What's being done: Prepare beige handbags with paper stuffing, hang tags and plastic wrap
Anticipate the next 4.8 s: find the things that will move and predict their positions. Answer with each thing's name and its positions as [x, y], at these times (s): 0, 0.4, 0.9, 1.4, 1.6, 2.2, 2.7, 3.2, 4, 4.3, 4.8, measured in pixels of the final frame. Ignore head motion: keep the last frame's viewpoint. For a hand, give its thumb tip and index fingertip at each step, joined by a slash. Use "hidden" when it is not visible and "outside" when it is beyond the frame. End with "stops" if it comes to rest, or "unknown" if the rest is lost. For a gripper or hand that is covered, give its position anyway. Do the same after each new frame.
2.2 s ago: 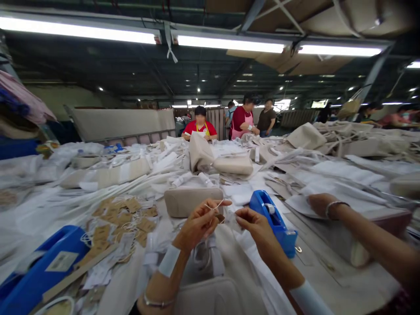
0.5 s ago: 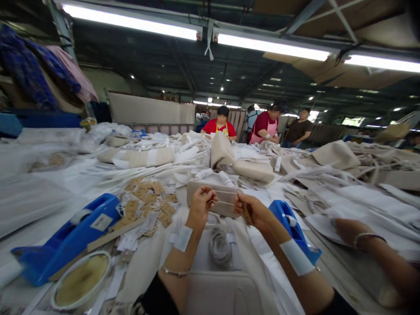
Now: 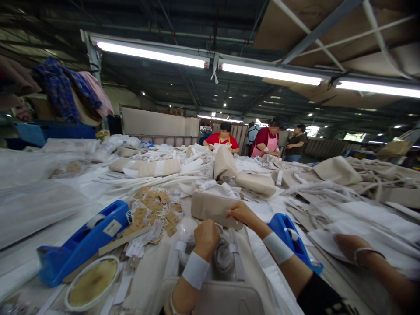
brown hang tag with string: [235, 222] [231, 221] [227, 220] [227, 211] [224, 213] [218, 222] [217, 220] [227, 216] [247, 227] [246, 233] [240, 235]
beige handbag with wrapped handles: [213, 296] [217, 293] [221, 290] [226, 287] [222, 295] [218, 301] [218, 301] [218, 301] [220, 309] [220, 308] [220, 303]
left hand: [214, 225]/[215, 229] [208, 232]/[214, 227] [213, 223]/[215, 223] [216, 218]/[212, 217] [213, 218]/[209, 216] [206, 218]/[202, 211] [210, 217]/[211, 209] [213, 224]/[220, 217] [216, 235]/[228, 230] [212, 229]/[220, 221] [211, 221]/[215, 219]
right hand: [225, 209]/[229, 215] [216, 231]/[216, 231] [220, 217]/[220, 220] [224, 215]/[221, 213] [224, 216]/[221, 213] [218, 222]/[221, 224] [216, 223]/[219, 222] [225, 218]/[222, 218] [245, 224]/[244, 224] [243, 232]/[243, 231] [267, 242]/[263, 242]

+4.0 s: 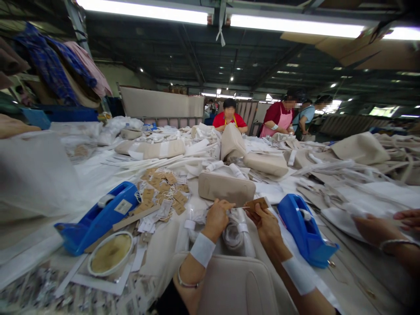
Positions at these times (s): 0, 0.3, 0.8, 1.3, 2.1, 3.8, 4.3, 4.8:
brown hang tag with string: [257, 207] [255, 212] [248, 214] [248, 214] [248, 214] hidden hidden hidden
left hand: [224, 214]/[236, 209] [220, 208]/[228, 201] [219, 201]/[223, 199] [220, 201]/[223, 198] [221, 201]/[226, 199] [250, 222]/[261, 213] [222, 194]/[224, 194] [222, 214]/[224, 218]
right hand: [255, 204]/[254, 203] [253, 211]/[252, 211] [277, 221]/[273, 220] [272, 216]/[268, 213] [279, 213]/[275, 214] unknown

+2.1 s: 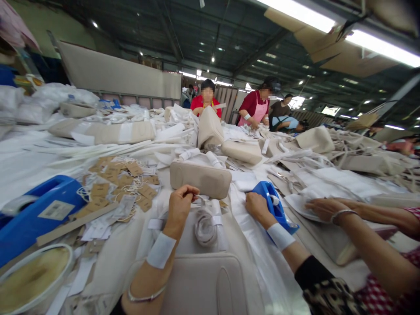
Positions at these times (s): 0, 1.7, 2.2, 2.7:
beige handbag with wrapped handles: [200, 280] [197, 294] [197, 294] [195, 289]
left hand: [194, 195]/[199, 192] [223, 221]/[236, 210] [194, 187]/[197, 186] [195, 208]/[198, 211]

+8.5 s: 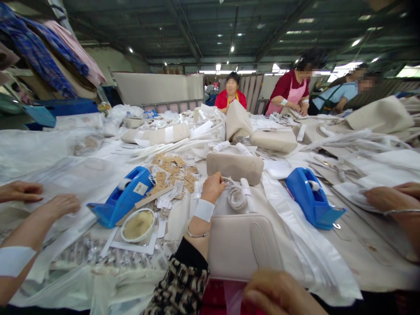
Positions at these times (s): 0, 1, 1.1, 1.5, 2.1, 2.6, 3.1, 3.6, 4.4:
white translucent paper strip: [234, 296] [225, 196] [225, 193] [221, 177] [231, 196] [224, 225] [234, 241] [230, 249] [230, 247]
beige handbag with wrapped handles: [238, 243] [233, 248] [233, 249] [229, 247] stops
left hand: [225, 185]/[222, 182] [219, 185]/[222, 179] [218, 180]/[219, 176] [223, 175]/[215, 172] [218, 182]/[222, 182] [207, 196]/[219, 195] [218, 233]/[220, 219] [217, 234]/[222, 217] [215, 229]/[222, 230]
right hand: [246, 294]/[250, 311] [232, 206]/[224, 210] [232, 204]/[223, 207] [230, 195]/[225, 190] [231, 207]/[225, 205] [231, 221]/[223, 223] [239, 233]/[226, 228] [238, 252]/[226, 253] [237, 271]/[224, 261]

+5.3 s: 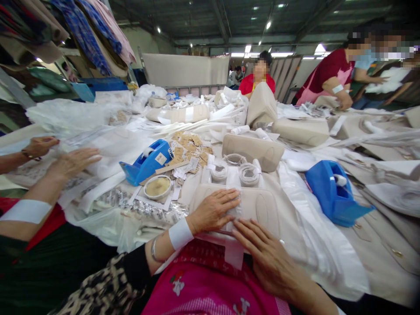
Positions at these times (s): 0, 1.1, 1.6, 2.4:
white translucent paper strip: [234, 223] [250, 247] [235, 202] [236, 194]
left hand: [236, 218]/[242, 202] [234, 223]/[242, 203] [224, 206]/[229, 192] [230, 213]/[239, 194]
right hand: [256, 255]/[232, 234] [254, 231]/[241, 234] [237, 180]/[237, 186] [233, 174]/[233, 177]

